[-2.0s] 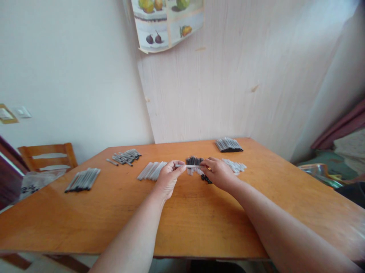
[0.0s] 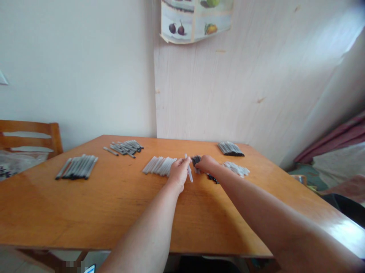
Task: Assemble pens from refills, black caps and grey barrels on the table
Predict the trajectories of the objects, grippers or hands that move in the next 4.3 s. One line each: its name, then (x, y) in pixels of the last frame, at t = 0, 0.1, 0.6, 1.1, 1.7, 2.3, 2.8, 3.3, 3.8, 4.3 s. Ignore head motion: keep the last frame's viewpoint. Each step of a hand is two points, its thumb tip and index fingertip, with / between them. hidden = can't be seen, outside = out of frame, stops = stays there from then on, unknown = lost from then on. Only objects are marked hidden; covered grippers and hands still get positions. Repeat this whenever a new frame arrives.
translucent grey pen barrel: (189, 169) (189, 169) (189, 169) (190, 170) (199, 177) (201, 182) (201, 185) (201, 186) (199, 180) (198, 180)
black ink refill: hidden hidden hidden (212, 156) (220, 154) (222, 153) (221, 154) (217, 158) (206, 165) (203, 171)
left hand: (191, 158)/(192, 163) (191, 158)/(191, 163) (190, 157)/(191, 163) (192, 158)/(193, 163) (204, 166)/(208, 170) (210, 171)/(213, 174) (211, 175)/(214, 176) (212, 175)/(215, 177) (206, 169)/(207, 174) (205, 169)/(206, 173)
right hand: (195, 165)/(199, 168) (194, 165)/(199, 168) (196, 165)/(200, 166) (212, 159)/(210, 157) (224, 150)/(221, 151) (225, 150)/(221, 150) (221, 153)/(224, 144) (219, 154)/(219, 147) (212, 158)/(210, 161) (210, 159)/(208, 165)

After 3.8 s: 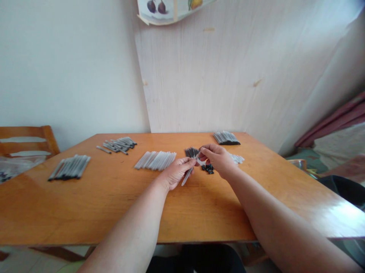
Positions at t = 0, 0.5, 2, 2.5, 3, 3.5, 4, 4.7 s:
left hand: (195, 161)/(198, 165) (195, 160)/(197, 165) (196, 161)/(198, 166) (199, 165)/(201, 168) stops
right hand: (201, 149)/(201, 152) (199, 151)/(199, 156) (222, 169)/(223, 171) (211, 156)/(211, 154) (209, 160)/(207, 157) (208, 161)/(206, 159) (207, 160)/(205, 159) (205, 158)/(205, 161)

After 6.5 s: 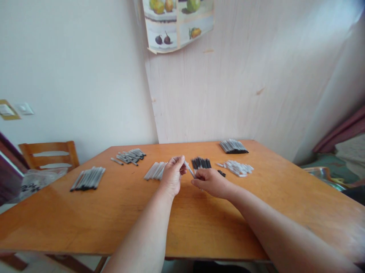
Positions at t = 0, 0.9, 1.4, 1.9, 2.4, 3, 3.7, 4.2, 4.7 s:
right hand: (194, 182)/(200, 185) (193, 178)/(196, 186) (193, 178)/(197, 186) (193, 178)/(196, 185) (194, 177)/(199, 185) (194, 178)/(197, 179) (193, 178)/(195, 178) (194, 176)/(197, 182) (199, 174)/(199, 181)

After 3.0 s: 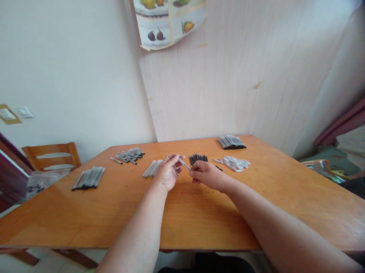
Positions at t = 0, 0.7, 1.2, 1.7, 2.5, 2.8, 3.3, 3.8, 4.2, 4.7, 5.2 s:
translucent grey pen barrel: (188, 167) (187, 168) (187, 167) (189, 168) (185, 161) (184, 162) (187, 164) (186, 163) (178, 159) (179, 159) (181, 160)
small black end cap: hidden hidden hidden (174, 155) (172, 151) (173, 152) (176, 152) (175, 151) (164, 153) (164, 154) (168, 154)
left hand: (179, 157)/(177, 157) (178, 157)/(175, 157) (178, 157)/(177, 157) (176, 158)/(175, 156) (183, 157)/(184, 158) (183, 158)/(184, 158) (185, 159)/(187, 159) (185, 158)/(186, 159) (176, 156)/(176, 156) (176, 156)/(177, 156) (180, 157)/(180, 158)
right hand: (190, 174)/(193, 175) (189, 174)/(191, 174) (189, 173)/(193, 178) (193, 171)/(193, 177) (205, 157)/(205, 161) (225, 156)/(222, 154) (218, 161)/(219, 163) (220, 159)/(222, 161) (203, 164)/(203, 164) (196, 166)/(198, 166) (195, 167)/(196, 166)

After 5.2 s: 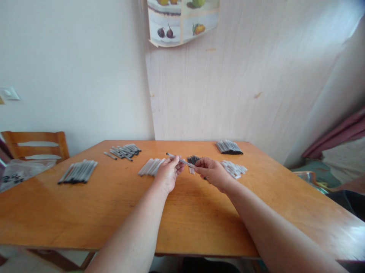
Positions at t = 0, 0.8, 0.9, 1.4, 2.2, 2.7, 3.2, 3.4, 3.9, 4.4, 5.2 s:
translucent grey pen barrel: (181, 160) (179, 160) (179, 160) (180, 161) (178, 161) (180, 161) (186, 160) (192, 159) (188, 163) (183, 160) (207, 151)
small black end cap: (167, 153) (165, 155) (165, 155) (165, 156) (163, 156) (165, 155) (174, 164) (178, 168) (188, 178) (191, 173) hidden
translucent pen cap: (195, 168) (192, 164) (192, 164) (192, 165) (192, 164) (192, 165) (200, 161) (205, 157) (188, 149) (176, 149) (200, 141)
left hand: (180, 157)/(179, 159) (180, 157)/(179, 160) (180, 157)/(179, 160) (180, 158)/(180, 161) (179, 158)/(177, 159) (181, 158)/(179, 159) (175, 157)/(172, 157) (181, 161)/(181, 162) (190, 167)/(190, 167) (187, 164)/(187, 165) (193, 169)/(192, 167)
right hand: (195, 169)/(196, 168) (195, 165)/(199, 171) (195, 165)/(199, 170) (195, 166)/(198, 171) (197, 165)/(195, 170) (196, 168)/(198, 170) (203, 162)/(204, 164) (208, 157)/(207, 159) (200, 163)/(201, 165) (192, 170)/(193, 176) (211, 157)/(213, 161)

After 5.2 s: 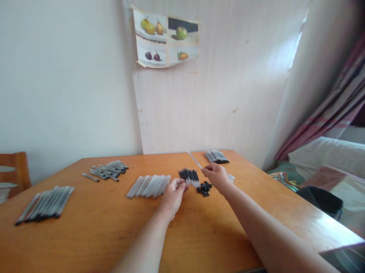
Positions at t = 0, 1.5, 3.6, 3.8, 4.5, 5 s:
left hand: (186, 184)/(186, 182) (186, 184)/(187, 185) (167, 177)/(168, 174) (164, 180)/(166, 178) (169, 188)/(171, 184) (171, 192)/(172, 190)
right hand: (203, 170)/(204, 173) (218, 159)/(220, 158) (206, 162)/(205, 166) (200, 173)/(199, 176) stops

